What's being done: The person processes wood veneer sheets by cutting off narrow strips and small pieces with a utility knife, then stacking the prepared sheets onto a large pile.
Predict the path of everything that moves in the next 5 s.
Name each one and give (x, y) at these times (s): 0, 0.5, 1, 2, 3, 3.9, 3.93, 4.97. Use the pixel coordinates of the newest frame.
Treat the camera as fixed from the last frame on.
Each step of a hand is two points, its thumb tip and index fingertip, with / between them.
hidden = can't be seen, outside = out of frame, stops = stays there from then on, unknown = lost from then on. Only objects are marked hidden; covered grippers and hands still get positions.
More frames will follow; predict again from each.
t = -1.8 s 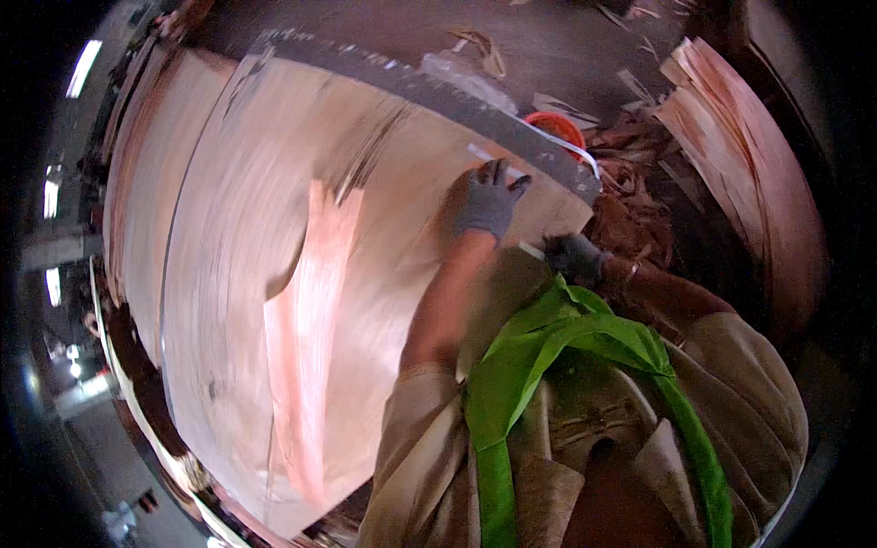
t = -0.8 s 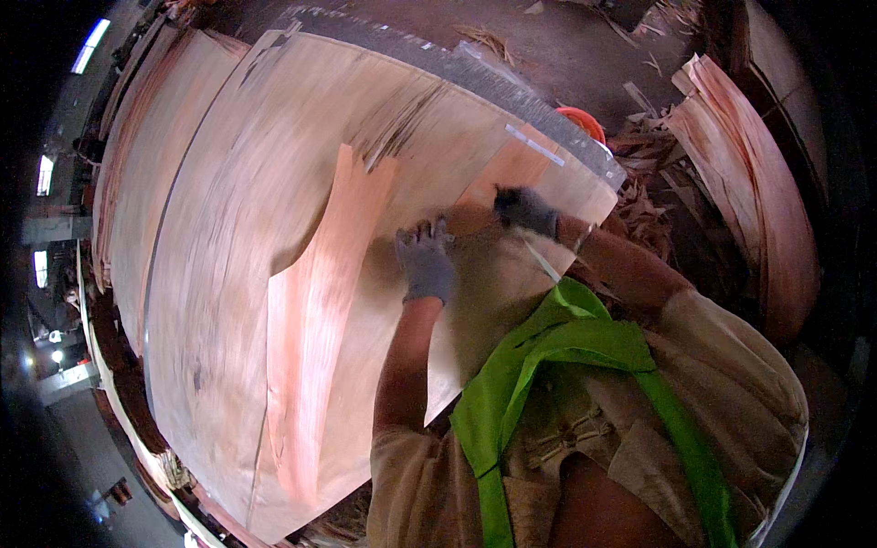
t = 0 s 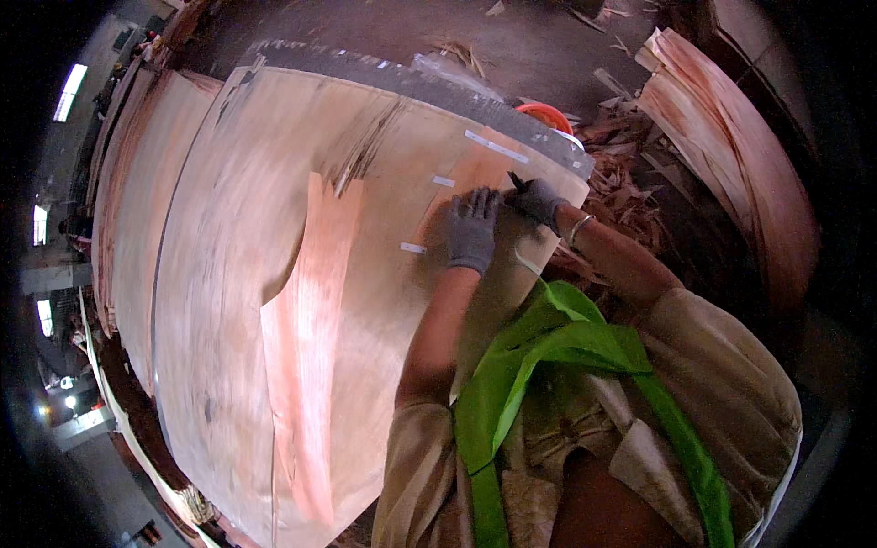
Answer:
long pink veneer strip: (308, 329) (308, 329) (308, 376) (181, 350) (211, 363) stops
large pale veneer sheet: (349, 295) (349, 295) (349, 295) (349, 295) (291, 341) (322, 415) (329, 411) (340, 357)
dark utility knife: (517, 181) (570, 219) hidden hidden (526, 326) hidden hidden (503, 348)
white tape strip: (525, 260) (561, 259) (601, 236) (514, 370) hidden hidden hidden hidden
left hand: (485, 217)/(493, 195) (492, 213)/(495, 191) (300, 394)/(269, 399) (216, 379)/(198, 371) (391, 452)/(396, 448) (425, 513)/(431, 503) (432, 510)/(438, 501) (364, 499)/(367, 492)
right hand: (509, 197)/(510, 193) (564, 239)/(561, 224) (634, 210)/(636, 200) (541, 356)/(547, 368) (512, 327)/(514, 327) (531, 382)/(535, 382) (535, 380)/(539, 380) (485, 356)/(492, 350)

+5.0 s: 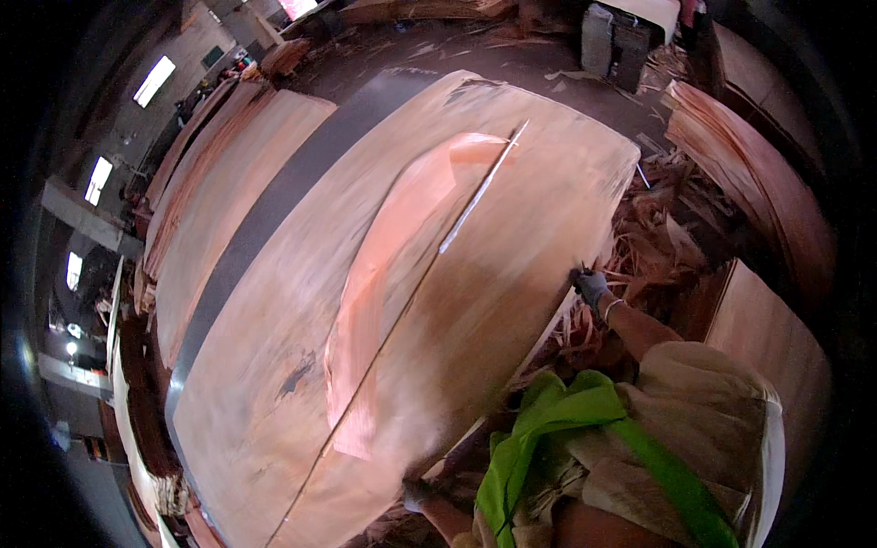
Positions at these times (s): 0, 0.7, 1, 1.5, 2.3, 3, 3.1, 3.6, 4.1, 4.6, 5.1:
long pink veneer strip: (377, 253) (377, 253) (377, 253) (388, 246) (370, 216) (470, 166) (474, 164) (479, 171) (481, 168) (415, 134) (435, 123)
large pale veneer sheet: (425, 301) (439, 255) (456, 122) stops
dark utility knife: (582, 269) hidden hidden hidden (603, 147) (569, 115) (564, 110) (537, 89) (472, 102) (448, 66) (511, 77)
white tape strip: hidden hidden (606, 309) (658, 232) hidden hidden hidden hidden hidden hidden hidden
left hand: (401, 478)/(405, 472) (375, 413)/(378, 413) (357, 412)/(358, 414) (358, 290)/(342, 287) (247, 132)/(244, 137) (508, 193)/(503, 185) (517, 195)/(507, 184) (487, 230)/(445, 223) (463, 230)/(462, 233) (341, 158)/(334, 162) (340, 169)/(339, 166)
right hand: (569, 272)/(572, 276) (563, 313)/(559, 317) (631, 267)/(634, 273) (671, 211)/(667, 210) (608, 143)/(611, 149) (591, 120)/(594, 117) (578, 114)/(579, 112) (535, 91)/(535, 90) (475, 100)/(462, 94) (451, 66)/(451, 67) (498, 73)/(499, 79)

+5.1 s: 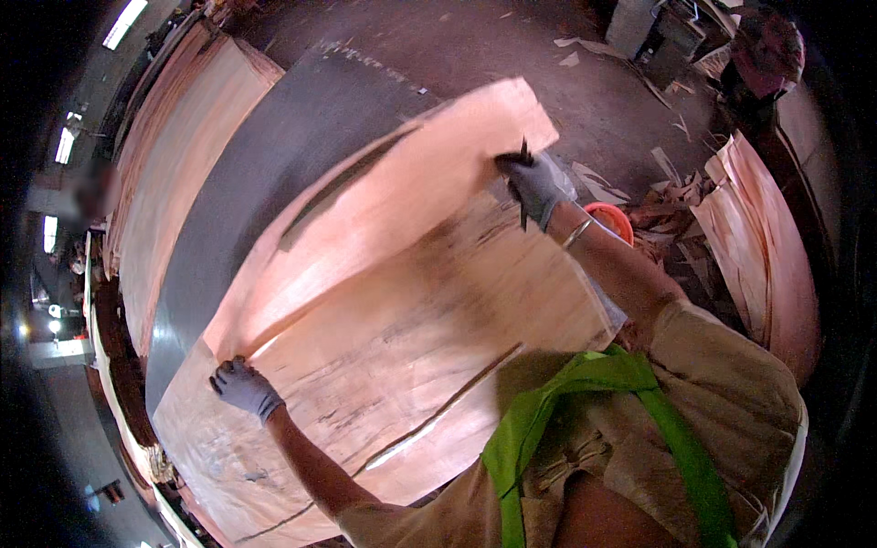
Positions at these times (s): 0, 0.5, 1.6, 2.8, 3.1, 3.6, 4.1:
long pink veneer strip: (377, 219) (380, 260) (374, 235) (370, 242) (368, 237) (345, 247) (367, 234)
dark utility knife: (523, 171) (529, 212) (539, 172) (528, 176) (526, 177) (500, 159) (383, 243)
left hand: (240, 362)/(237, 360) (292, 373)/(287, 377) (256, 314)/(249, 317) (387, 245)/(365, 228) (401, 244)/(376, 225) (351, 257)/(341, 250) (360, 247)/(348, 239)
right hand: (500, 159)/(500, 167) (510, 203)/(510, 206) (536, 181)/(542, 181) (531, 188)/(536, 188) (526, 188)/(531, 186) (503, 173)/(491, 161) (400, 246)/(401, 244)

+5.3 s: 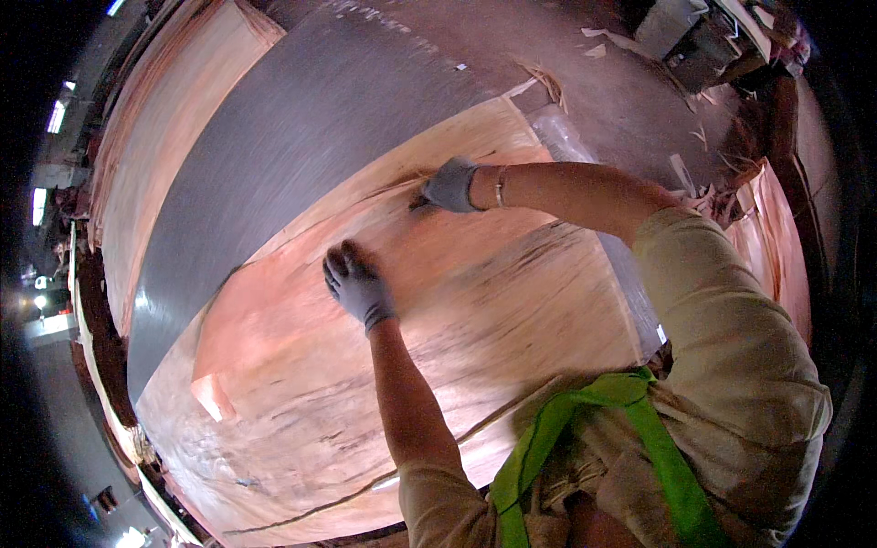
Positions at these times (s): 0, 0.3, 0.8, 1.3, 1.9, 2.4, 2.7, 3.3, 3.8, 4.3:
long pink veneer strip: (343, 247) (345, 248) (356, 251) (390, 235) (406, 229) (343, 270) (327, 280) (319, 289) (368, 249) (383, 235)
dark utility knife: (419, 201) (425, 197) (448, 178) (473, 157) (530, 150) (531, 195) (465, 237) hidden hidden (485, 244)
left hand: (362, 257)/(347, 241) (363, 257)/(347, 241) (454, 194)/(423, 168) (454, 197)/(442, 171) (456, 197)/(448, 174) (453, 191)/(436, 166) (379, 248)/(368, 239) (366, 253)/(339, 238) (411, 255)/(393, 233) (409, 269)/(401, 243)
right hand: (424, 192)/(415, 187) (440, 190)/(442, 184) (467, 170)/(469, 164) (495, 155)/(497, 149) (545, 155)/(545, 146) (552, 209)/(529, 187) (481, 253)/(464, 231) (374, 263)/(370, 251) (430, 259)/(425, 251) (507, 247)/(502, 239)

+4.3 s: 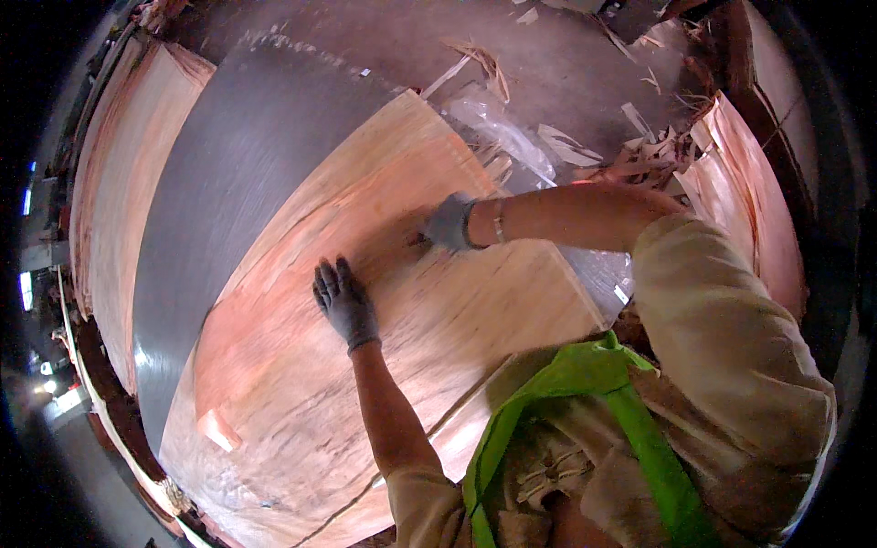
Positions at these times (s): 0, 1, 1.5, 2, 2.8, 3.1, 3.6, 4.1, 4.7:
long pink veneer strip: (322, 253) (294, 282) (245, 335) (239, 385) (294, 456) (308, 447) (301, 452) stops
dark utility knife: (418, 240) (433, 178) (446, 170) (438, 172) (608, 173) (615, 265) (629, 280) (622, 296) (501, 164)
white tape strip: hidden hidden hidden hidden (611, 282) (606, 284) (634, 316) (645, 334) (577, 271)
left hand: (353, 279)/(340, 256) (347, 219)/(335, 205) (244, 338)/(243, 340) (236, 434)/(234, 432) (335, 514)/(314, 533) (335, 506)/(313, 496) (441, 406)/(429, 387) (529, 311)/(529, 299) (461, 223)/(462, 201)
right hand: (440, 238)/(434, 231) (452, 197)/(449, 181) (459, 193)/(457, 180) (452, 196)/(453, 185) (601, 195)/(598, 197) (615, 283)/(607, 274) (629, 298)/(625, 294) (625, 301)/(615, 284) (495, 197)/(491, 191)

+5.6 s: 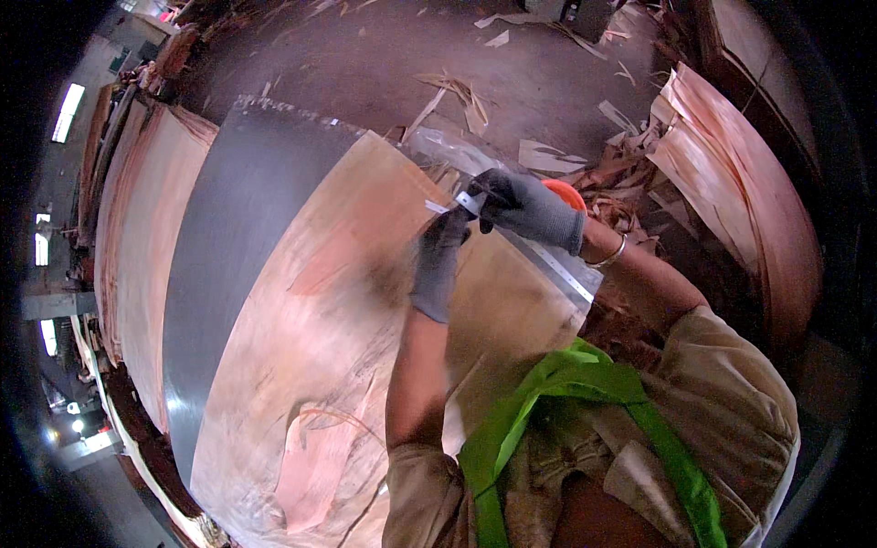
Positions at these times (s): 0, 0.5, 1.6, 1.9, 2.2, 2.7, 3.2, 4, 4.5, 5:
dark utility knife: (480, 199) (514, 283) (408, 151) (432, 157) (424, 218) (352, 192) (338, 199) (400, 403) (472, 160) (597, 162)
white tape strip: (541, 258) (463, 215) (492, 232) (506, 239) (540, 272) (423, 248) (401, 240) hidden hidden hidden
left hand: (457, 218)/(458, 213) (425, 187)/(423, 166) (388, 199)/(389, 179) (405, 188)/(400, 169) (400, 189)/(397, 172) (334, 245)/(326, 222) (343, 245)/(333, 222) (338, 252)/(328, 235) (412, 261)/(373, 242) (441, 264)/(420, 239)
right hand: (481, 214)/(472, 204) (529, 267)/(525, 250) (399, 174)/(409, 180) (425, 179)/(434, 184) (416, 223)/(421, 220) (351, 223)/(364, 225) (340, 219)/(355, 217) (393, 383)/(378, 381) (464, 182)/(459, 184) (598, 149)/(590, 158)

